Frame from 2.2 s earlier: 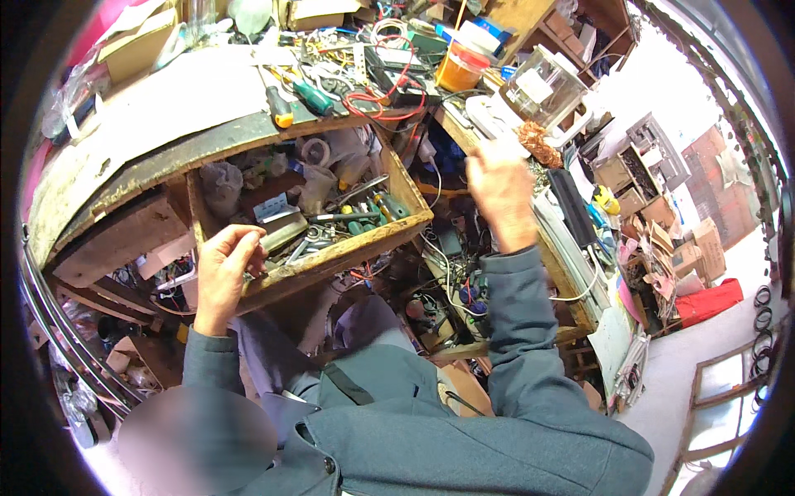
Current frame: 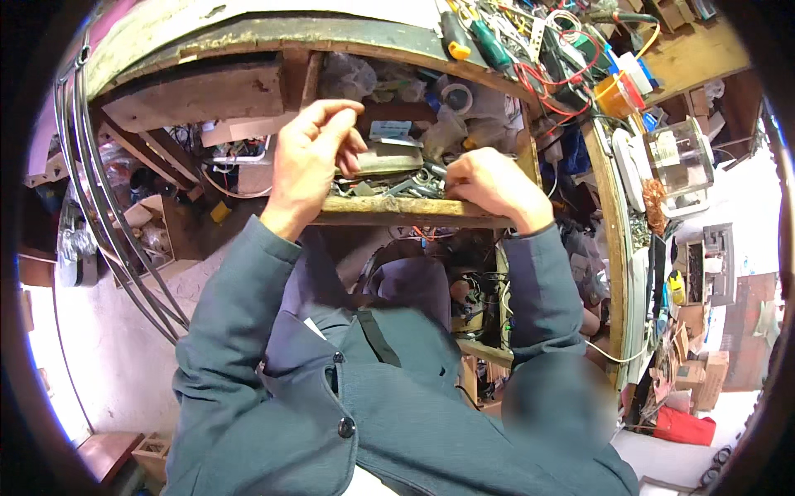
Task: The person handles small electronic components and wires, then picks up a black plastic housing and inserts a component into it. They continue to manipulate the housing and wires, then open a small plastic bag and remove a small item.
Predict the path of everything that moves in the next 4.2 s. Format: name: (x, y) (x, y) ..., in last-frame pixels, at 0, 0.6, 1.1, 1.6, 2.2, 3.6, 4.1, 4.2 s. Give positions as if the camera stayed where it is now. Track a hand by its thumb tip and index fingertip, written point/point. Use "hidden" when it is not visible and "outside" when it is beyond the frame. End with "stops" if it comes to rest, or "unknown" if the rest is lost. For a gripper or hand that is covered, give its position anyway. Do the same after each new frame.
wooden drawer: (416, 143) (421, 135) (427, 147) (417, 179) stops
blue banknote: (390, 129) (400, 133) (405, 155) (407, 193) (388, 195) (388, 195) hidden hidden
stack of banknotes: hidden hidden hidden hidden hidden (380, 94) (418, 176) (410, 177)
left hand: (350, 112)/(362, 110) (418, 189)/(399, 178) (389, 229)/(384, 216) (383, 299)/(374, 296) (378, 178)/(376, 126) (358, 166)/(340, 146) (433, 216)/(402, 135) (438, 207)/(400, 141)
right hand: (457, 192)/(456, 185) (417, 158)/(421, 136) (413, 158)/(423, 148) (414, 189)/(420, 185) (383, 122)/(390, 118) (397, 89)/(402, 76) (433, 170)/(435, 153) (420, 175)/(422, 157)

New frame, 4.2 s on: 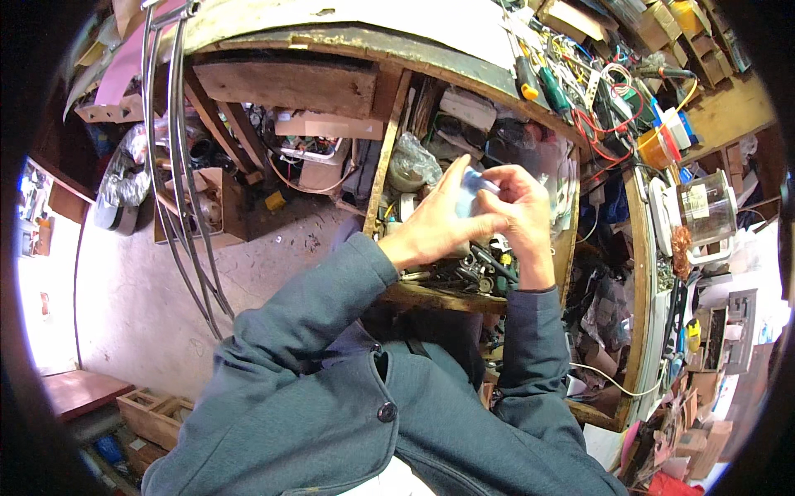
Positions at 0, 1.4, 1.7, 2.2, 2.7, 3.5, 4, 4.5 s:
stack of banknotes: (471, 192) (435, 207) (437, 214) (493, 191) (479, 217) (463, 230) (457, 230) (442, 226)
left hand: (493, 218)/(465, 160) (423, 177)/(449, 174) (431, 186)/(446, 179) (446, 217)/(433, 186) (458, 228)/(470, 214) (444, 217)/(455, 217) (441, 245)/(457, 232) (430, 241)/(450, 225)
right hand: (479, 192)/(482, 177) (458, 211)/(458, 190) (466, 208)/(469, 201) (483, 201)/(495, 202) (475, 215)/(492, 213) (469, 245)/(471, 201) (452, 239)/(462, 202) (458, 227)/(459, 210)

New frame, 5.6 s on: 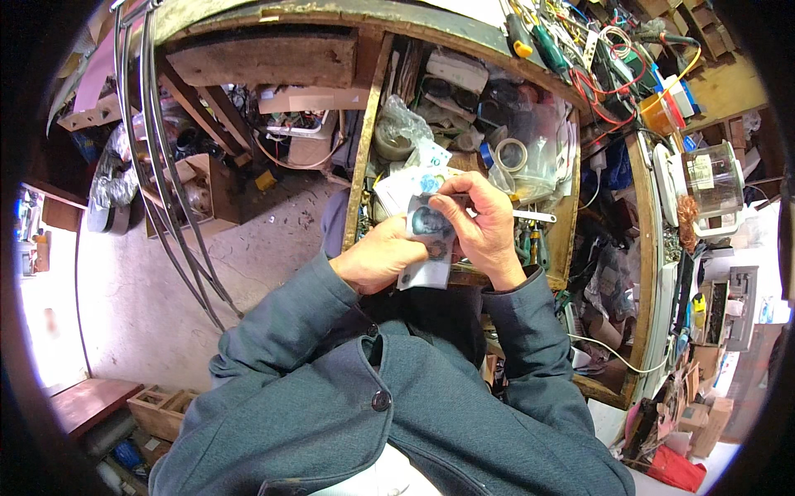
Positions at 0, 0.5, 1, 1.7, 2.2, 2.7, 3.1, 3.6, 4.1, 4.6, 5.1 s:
blue banknote: hidden hidden hidden hidden hidden hidden hidden hidden hidden (416, 189) (454, 171)
stack of banknotes: (427, 238) (384, 179) (385, 166) (410, 199) (413, 200) (391, 168) (388, 167) (378, 169) (397, 168) (363, 165) (365, 162)
blue banknote: hidden (425, 179) (461, 159) (438, 169) (423, 187) hidden hidden hidden hidden hidden hidden
left hand: (435, 249)/(452, 232) (396, 187)/(409, 157) (416, 160)/(414, 145) (449, 189)/(446, 183) (402, 158)/(431, 163) (382, 141)/(414, 147) (363, 133)/(406, 133) (368, 134)/(401, 141) (402, 142)/(419, 169) (354, 120)/(386, 154) (356, 120)/(387, 142)
right hand: (434, 199)/(442, 193) (431, 154)/(437, 134) (477, 149)/(484, 145) (467, 139)/(476, 141) (438, 148)/(449, 147) (417, 179)/(432, 156) (411, 201)/(420, 189) (410, 210)/(419, 201) (415, 155)/(416, 145) (443, 208)/(428, 182) (481, 162)/(474, 147)

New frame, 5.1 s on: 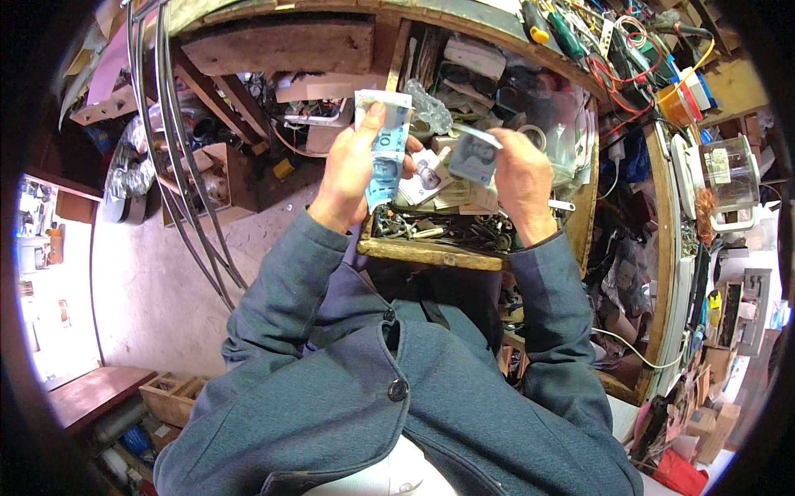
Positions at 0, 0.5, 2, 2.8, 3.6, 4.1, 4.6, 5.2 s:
blue banknote: (473, 156) (417, 164) hidden hidden hidden hidden hidden hidden
stack of banknotes: (384, 145) (410, 164) (387, 152) (426, 159) (408, 100) (381, 124) (382, 131) (383, 136)
folded purple and brown banknotes: (424, 177) hidden (434, 181) (441, 179) (421, 117) (391, 153) (393, 161) (392, 169)
green banknote: (465, 193) (465, 193) (465, 193) (465, 193) (465, 193) (451, 177) (418, 207) (418, 207)
left hand: (375, 104)/(407, 126) (402, 119)/(436, 123) (389, 121)/(416, 140) (410, 171)/(439, 130) (396, 93)/(418, 79) (378, 124)/(395, 101) (378, 132)/(397, 112) (377, 137)/(397, 118)
right hand: (501, 149)/(493, 133) (430, 143)/(438, 138) (447, 163)/(435, 145) (446, 158)/(437, 148) (416, 59)/(415, 93) (458, 180)/(463, 150) (455, 188)/(447, 161) (461, 192)/(449, 170)

